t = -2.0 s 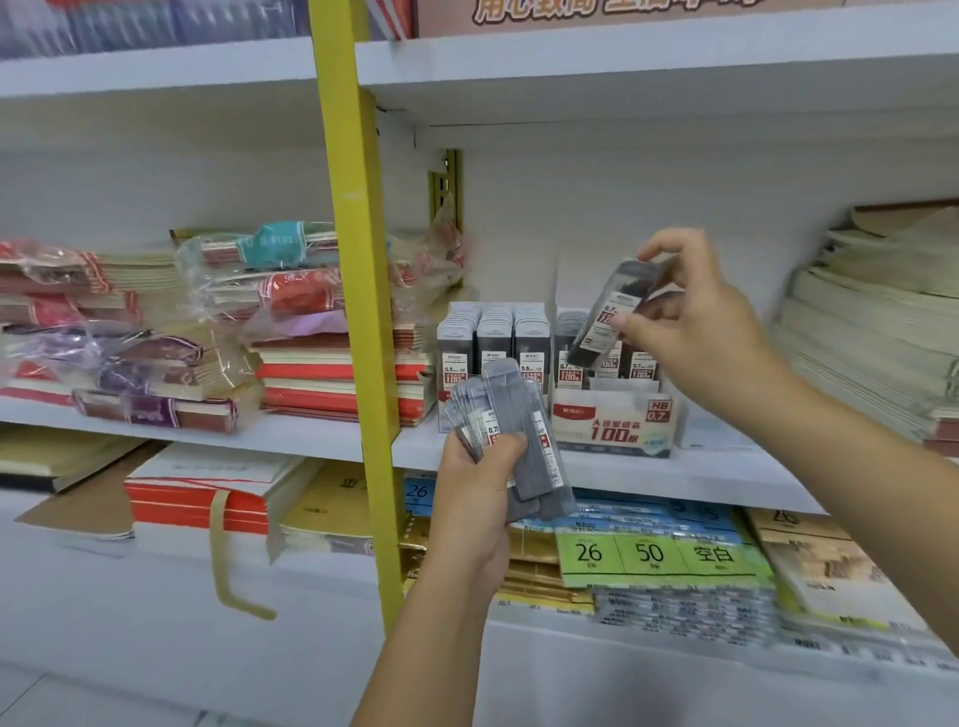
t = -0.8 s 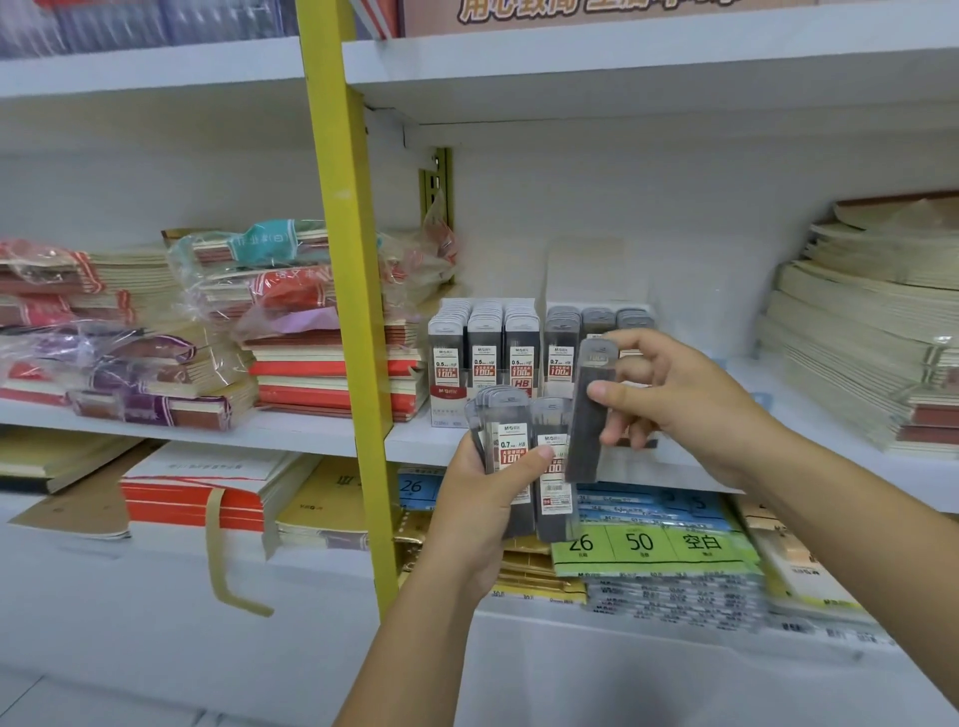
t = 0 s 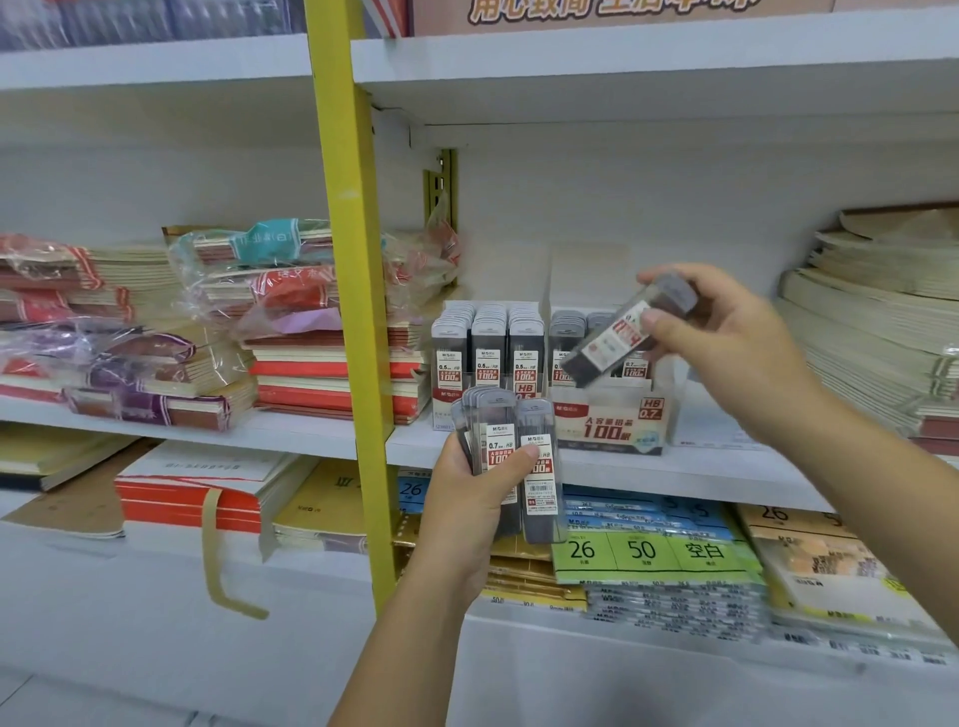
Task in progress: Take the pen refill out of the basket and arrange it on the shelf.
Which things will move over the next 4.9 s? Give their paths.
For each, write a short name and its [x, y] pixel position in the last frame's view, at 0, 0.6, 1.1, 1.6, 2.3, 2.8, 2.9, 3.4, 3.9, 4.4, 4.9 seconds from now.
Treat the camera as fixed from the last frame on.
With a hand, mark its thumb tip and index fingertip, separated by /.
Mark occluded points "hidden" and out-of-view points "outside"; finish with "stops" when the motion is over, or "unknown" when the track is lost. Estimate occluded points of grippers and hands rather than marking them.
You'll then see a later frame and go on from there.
bunch of grey lead refill cases: [511, 462] [492, 454] [507, 452] [520, 460] [514, 452] [530, 460] [528, 455] [523, 438] [510, 432] [509, 430] [501, 441]
grey lead refill case: [625, 330] [567, 341] [566, 355] stops
grey lead refill case: [539, 471] [519, 463] [554, 472] [623, 348] [635, 354] [641, 343] [641, 343] hidden hidden hidden hidden
grey lead refill case: hidden hidden hidden hidden hidden [548, 457] [555, 449] [588, 383] [612, 329] [637, 350] [634, 353]
grey lead refill case: hidden hidden hidden hidden hidden hidden hidden hidden [529, 417] [530, 412] [581, 352]
left hand: [532, 446]/[513, 419] [513, 437]/[495, 410] [551, 444]/[533, 414] [558, 442]/[541, 429] [555, 439]/[533, 422] [581, 454]/[560, 433] [562, 440]/[557, 428] [549, 435]/[554, 427] [525, 422]/[529, 412] [529, 419]/[530, 408] [530, 429]/[537, 442]
right hand: [641, 316]/[636, 285] [561, 330]/[562, 299] [550, 423]/[539, 397] [651, 313]/[658, 291] [606, 335]/[602, 309] [552, 414]/[552, 393] [566, 409]/[565, 393] [611, 337]/[615, 321] [616, 290]/[621, 268] [610, 325]/[607, 302] [606, 327]/[613, 299]

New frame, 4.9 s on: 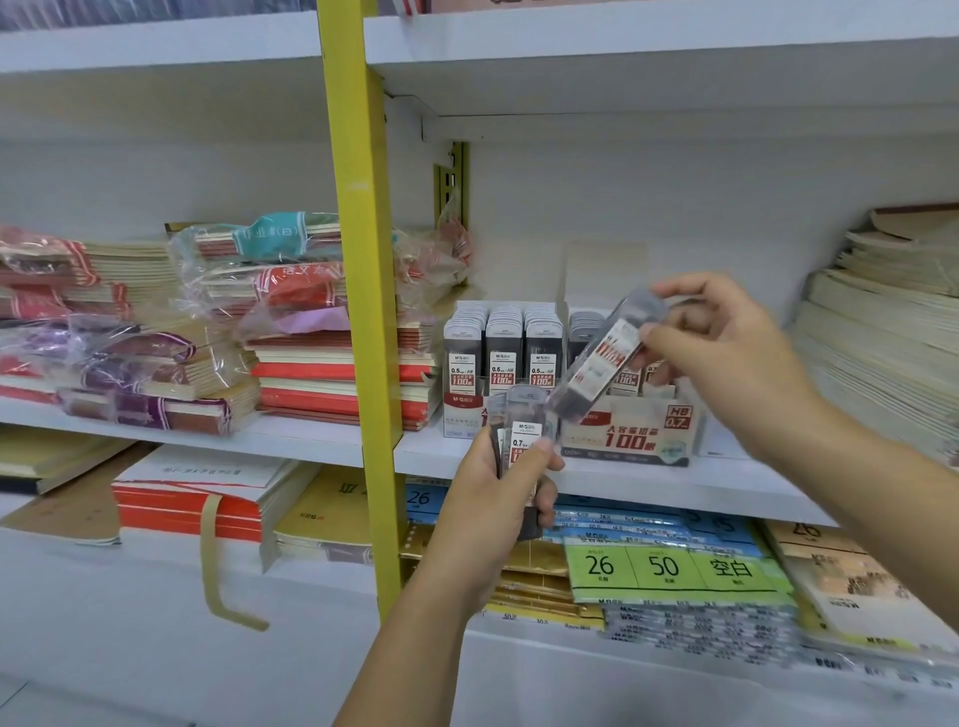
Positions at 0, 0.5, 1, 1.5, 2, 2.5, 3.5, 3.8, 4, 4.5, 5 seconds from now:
bunch of grey lead refill cases: [520, 451] [522, 448] [537, 448] [526, 457] [532, 442] [575, 441] [667, 364] [677, 366] stops
grey lead refill case: [607, 355] [633, 347] [626, 361] hidden hidden hidden hidden hidden hidden hidden hidden
grey lead refill case: hidden [534, 450] [553, 450] [661, 301] [629, 358] stops
left hand: [550, 438]/[558, 452] [544, 441]/[555, 424] [562, 440]/[564, 418] [538, 435]/[543, 418] [538, 426]/[551, 405] [582, 429]/[581, 418] [596, 452]/[574, 385] [591, 536]/[591, 477] outside/[595, 664] outside outside
right hand: [634, 329]/[643, 299] [647, 319]/[634, 294] [617, 346]/[596, 332] [677, 273]/[698, 239] [629, 336]/[623, 313] [584, 394]/[564, 360] [676, 333]/[665, 311] [757, 412]/[733, 408] [701, 657]/[685, 656] outside outside

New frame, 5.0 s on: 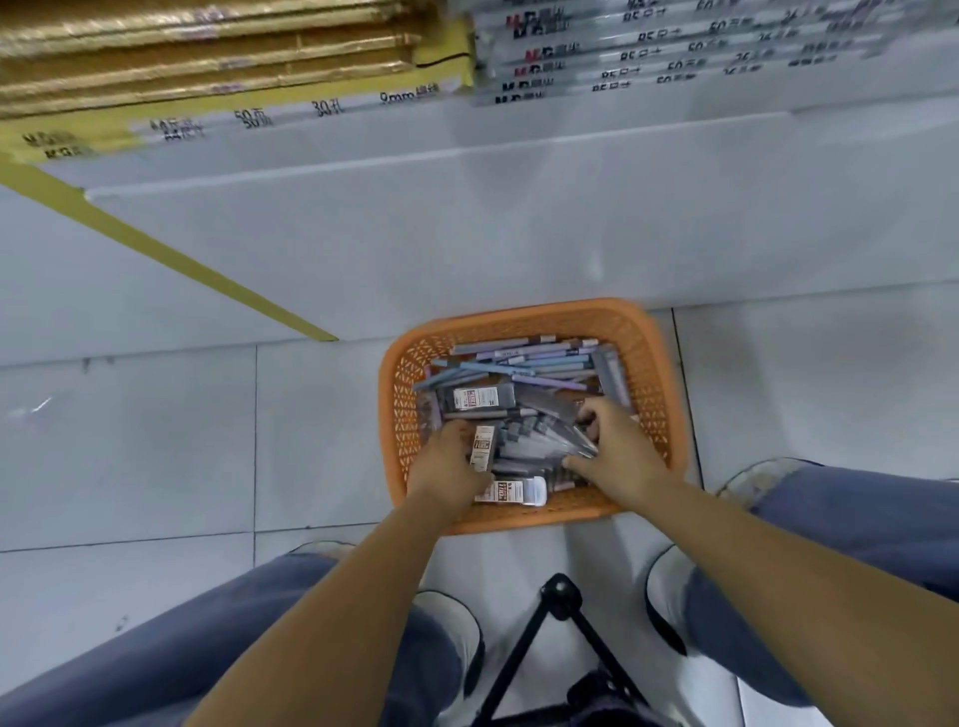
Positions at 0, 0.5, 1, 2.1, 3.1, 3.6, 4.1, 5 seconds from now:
bunch of grey lead refill cases: [532, 442] [534, 441] [560, 384] hidden hidden hidden hidden hidden
left hand: [487, 476]/[470, 432] [491, 461]/[483, 439] [524, 406]/[519, 421] unknown
right hand: [562, 462]/[578, 422] [572, 463]/[580, 451] [612, 397]/[615, 379] unknown

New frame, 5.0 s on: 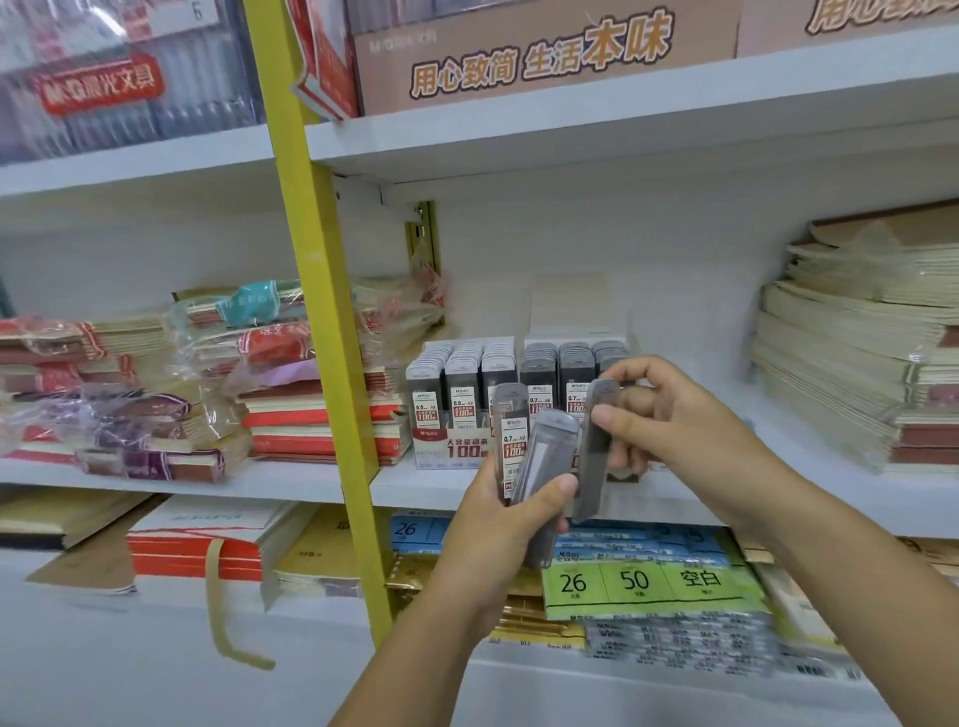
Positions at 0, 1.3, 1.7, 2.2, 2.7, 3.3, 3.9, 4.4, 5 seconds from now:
bunch of grey lead refill cases: [532, 472] [491, 452] [513, 462] [538, 465] [509, 455] [506, 465] [502, 462] [503, 462] [496, 464]
grey lead refill case: [593, 448] [618, 375] [611, 370] [611, 370] [611, 370] hidden hidden hidden hidden
grey lead refill case: hidden hidden [507, 470] [564, 476] [574, 461] [600, 367] [589, 374] [575, 384] [575, 384]
grey lead refill case: hidden hidden hidden hidden hidden hidden hidden [519, 472] [535, 457]
left hand: [578, 475]/[556, 444] [533, 448]/[512, 431] [571, 473]/[540, 439] [563, 457]/[572, 451] [573, 486]/[546, 451] [524, 460]/[534, 451] [521, 455]/[526, 443] [529, 464]/[527, 441] [520, 457]/[532, 454]
right hand: [589, 407]/[598, 380] [608, 354]/[611, 328] [553, 423]/[554, 406] [595, 424]/[587, 405] [604, 416]/[589, 392] [652, 343]/[647, 320] [636, 343]/[620, 313] [624, 369]/[607, 345] [565, 408]/[552, 395]

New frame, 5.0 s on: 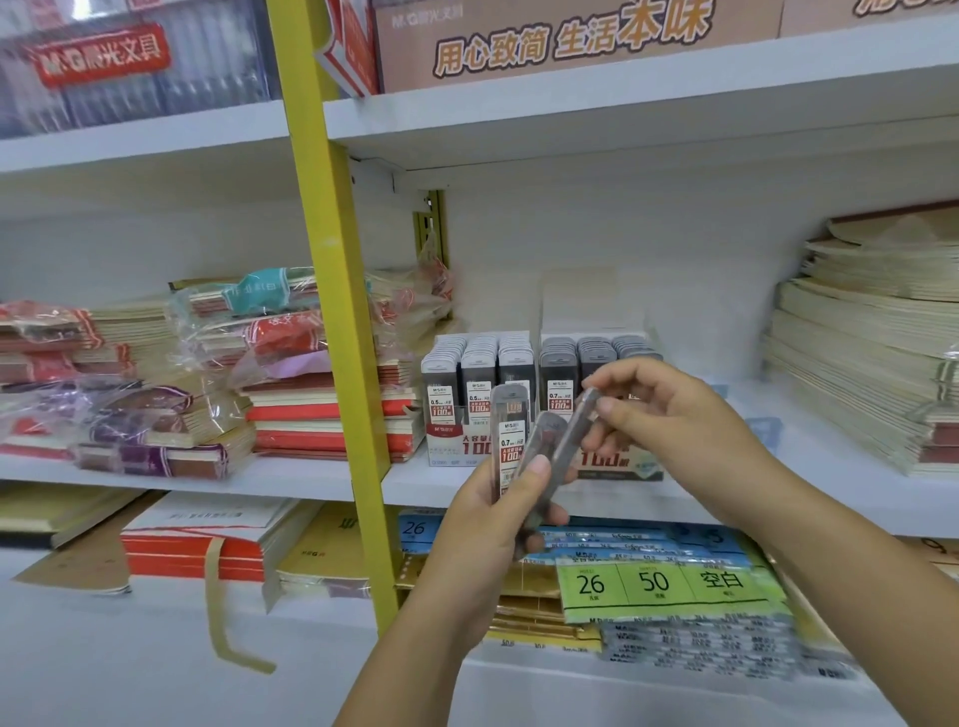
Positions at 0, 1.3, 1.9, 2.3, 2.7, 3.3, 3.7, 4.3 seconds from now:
bunch of grey lead refill cases: [521, 462] [483, 458] [511, 459] [504, 457] [493, 457] [495, 456] [514, 453] [583, 360]
grey lead refill case: [563, 454] [558, 396] [554, 387] [554, 387] hidden hidden hidden hidden
grey lead refill case: hidden [495, 468] [536, 466] [558, 460] [594, 374] [565, 396] [554, 402] hidden
left hand: [550, 453]/[558, 452] [494, 456]/[502, 445] [536, 463]/[554, 447] [563, 489]/[553, 456] [510, 458]/[524, 450] [504, 461]/[515, 452] [521, 459]/[538, 451] [560, 475]/[535, 415]
right hand: [593, 403]/[581, 390] [576, 378]/[545, 345] [550, 426]/[535, 413] [579, 414]/[569, 387] [618, 351]/[621, 320] [572, 373]/[551, 344] [566, 372]/[544, 346] [610, 341]/[597, 305]

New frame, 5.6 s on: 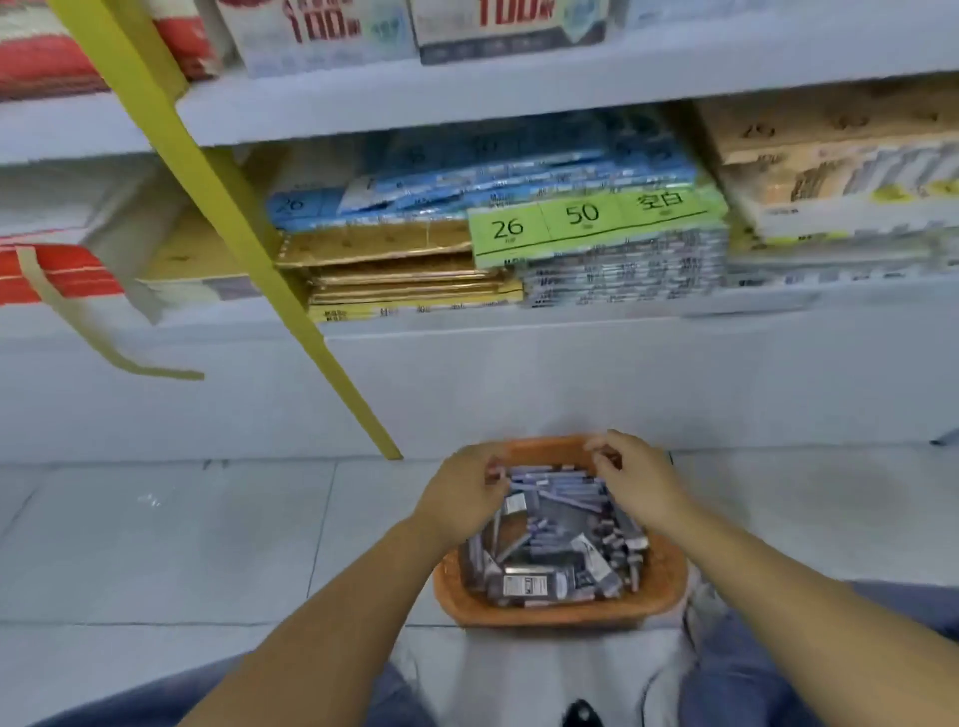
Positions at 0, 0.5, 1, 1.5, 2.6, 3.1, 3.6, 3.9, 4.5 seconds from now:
small bunch of lead refill cases: [532, 585] [533, 584] [535, 580] [535, 587] [480, 353] [308, 153] [238, 59] outside outside
grey lead refill case: [595, 562] [595, 562] [583, 562] [584, 557] [572, 341] [533, 170] [557, 60] outside outside
grey lead refill case: hidden hidden [557, 554] [563, 562] [554, 356] [453, 200] [425, 130] [386, 69] [374, 45]
left hand: [502, 480]/[509, 461] [528, 595]/[518, 551] [533, 592]/[526, 557] [534, 600]/[529, 571] [509, 344]/[512, 335] [382, 163]/[373, 142] [344, 92]/[336, 74] [297, 38]/[279, 5] [286, 28]/outside
right hand: [597, 455]/[582, 451] [567, 557]/[585, 537] [566, 558]/[575, 544] [584, 556]/[586, 543] [578, 367]/[566, 337] [554, 160]/[559, 141] [526, 62]/outside unknown

